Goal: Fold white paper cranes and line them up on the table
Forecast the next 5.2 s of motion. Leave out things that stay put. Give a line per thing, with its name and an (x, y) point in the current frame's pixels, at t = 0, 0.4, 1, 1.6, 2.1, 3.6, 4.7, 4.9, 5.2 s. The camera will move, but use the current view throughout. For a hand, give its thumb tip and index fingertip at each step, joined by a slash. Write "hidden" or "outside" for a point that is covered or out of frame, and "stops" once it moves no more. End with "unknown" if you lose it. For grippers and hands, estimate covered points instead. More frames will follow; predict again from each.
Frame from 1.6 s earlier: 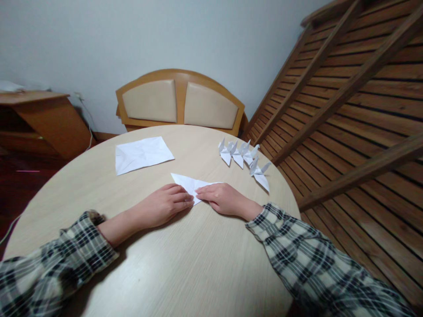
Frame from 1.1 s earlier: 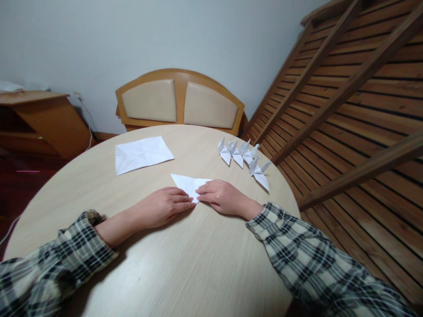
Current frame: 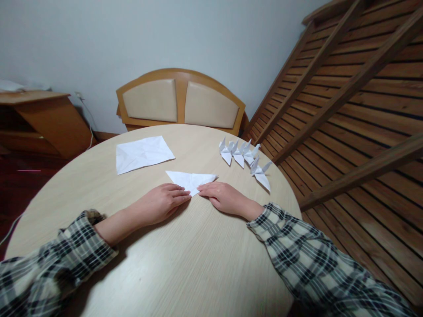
white paper being folded into a crane: (192, 182) (192, 182) (192, 182) (192, 182) (197, 187) (200, 188) (192, 169) (191, 167) (187, 172)
left hand: (185, 203)/(194, 199) (184, 203)/(193, 199) (183, 203)/(194, 199) (183, 203)/(194, 200) (185, 210)/(197, 206) (187, 209)/(198, 206) (189, 190)/(184, 174) (190, 193)/(184, 167) (193, 191)/(192, 172)
right hand: (210, 197)/(196, 196) (211, 193)/(199, 192) (217, 186)/(208, 186) (222, 181)/(217, 183) (214, 179)/(217, 184) (208, 182)/(213, 188) (207, 187)/(204, 185) (207, 187)/(203, 187) (202, 191)/(198, 192)

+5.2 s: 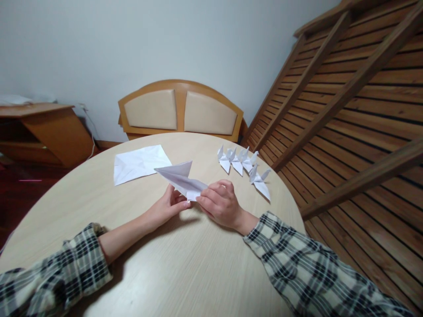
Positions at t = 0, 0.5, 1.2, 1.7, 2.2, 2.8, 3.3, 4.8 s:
white paper being folded into a crane: (184, 181) (181, 185) (191, 190) (198, 195) (203, 196) (197, 208) (200, 210) (196, 211)
left hand: (190, 202)/(190, 182) (190, 194)/(195, 191) (191, 196)/(190, 174) (193, 200)/(195, 176) (182, 182)/(191, 176) (186, 184)/(192, 195) (189, 188)/(193, 197) (192, 190)/(191, 197)
right hand: (199, 201)/(195, 202) (195, 207)/(191, 208) (203, 195)/(198, 175) (210, 189)/(203, 184) (216, 185)/(216, 182) (210, 192)/(208, 192) (210, 190)/(208, 188) (209, 195)/(201, 179)

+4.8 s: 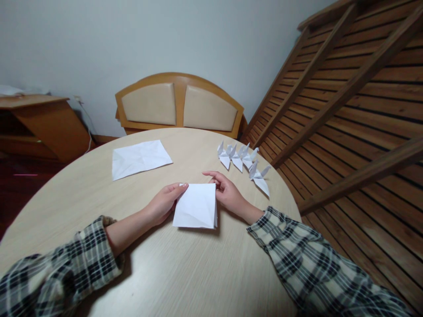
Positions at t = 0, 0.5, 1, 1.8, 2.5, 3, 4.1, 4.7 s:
white paper being folded into a crane: (196, 206) (190, 209) (193, 196) (197, 197) (199, 198) (198, 197) (197, 199) (201, 203)
left hand: (192, 185)/(191, 193) (190, 183)/(186, 191) (184, 188)/(187, 177) (190, 199)/(195, 193) (195, 214)/(195, 192) (194, 216)/(196, 193) (191, 214)/(193, 203) (190, 220)/(199, 210)
right hand: (209, 190)/(202, 174) (211, 199)/(197, 195) (211, 192)/(199, 190) (213, 186)/(201, 187) (219, 188)/(204, 185) (213, 188)/(203, 189) (208, 192)/(202, 191) (205, 193)/(205, 193)

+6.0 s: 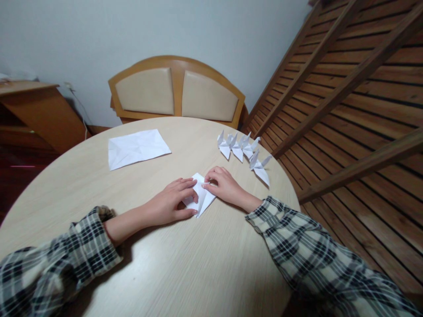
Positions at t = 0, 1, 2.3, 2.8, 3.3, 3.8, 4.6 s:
left hand: (195, 212)/(196, 203) (196, 215)/(199, 201) (198, 214)/(202, 189) stops
right hand: (202, 185)/(205, 184) (200, 185)/(205, 185) (206, 180)/(202, 182) (204, 183)/(202, 179) (209, 181)/(202, 179) (205, 180)/(202, 179) (201, 192)/(197, 179)

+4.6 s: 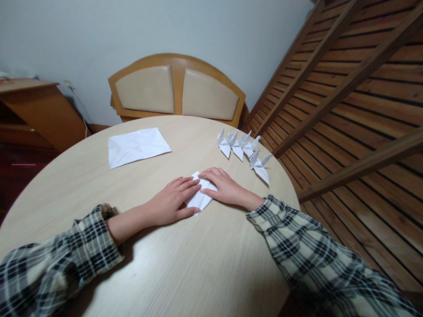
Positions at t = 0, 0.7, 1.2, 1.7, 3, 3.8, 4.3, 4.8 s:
white paper being folded into a crane: (201, 194) (202, 193) (201, 194) (201, 194) (193, 189) stops
left hand: (199, 212)/(203, 187) (198, 212)/(202, 187) (199, 212)/(203, 187) (200, 212)/(202, 186) (176, 171)/(176, 177) (173, 166)/(174, 181) (177, 182)/(181, 174) (177, 185)/(184, 186)
right hand: (201, 191)/(197, 178) (198, 206)/(193, 178) (203, 191)/(194, 176) (207, 184)/(194, 176) (201, 191)/(197, 183) stops

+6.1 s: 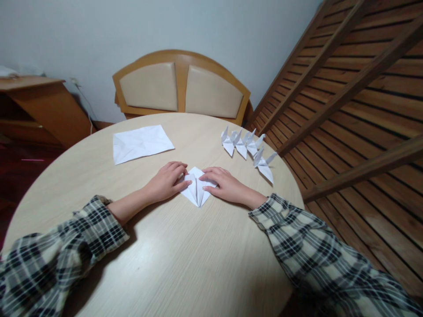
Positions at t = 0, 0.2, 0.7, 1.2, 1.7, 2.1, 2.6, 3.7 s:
left hand: (191, 182)/(186, 178) (191, 182)/(186, 177) (191, 182)/(190, 179) (193, 187)/(193, 185) (195, 193)/(195, 187) (195, 197)/(194, 185) (196, 201)/(195, 186) (201, 207)/(196, 183)

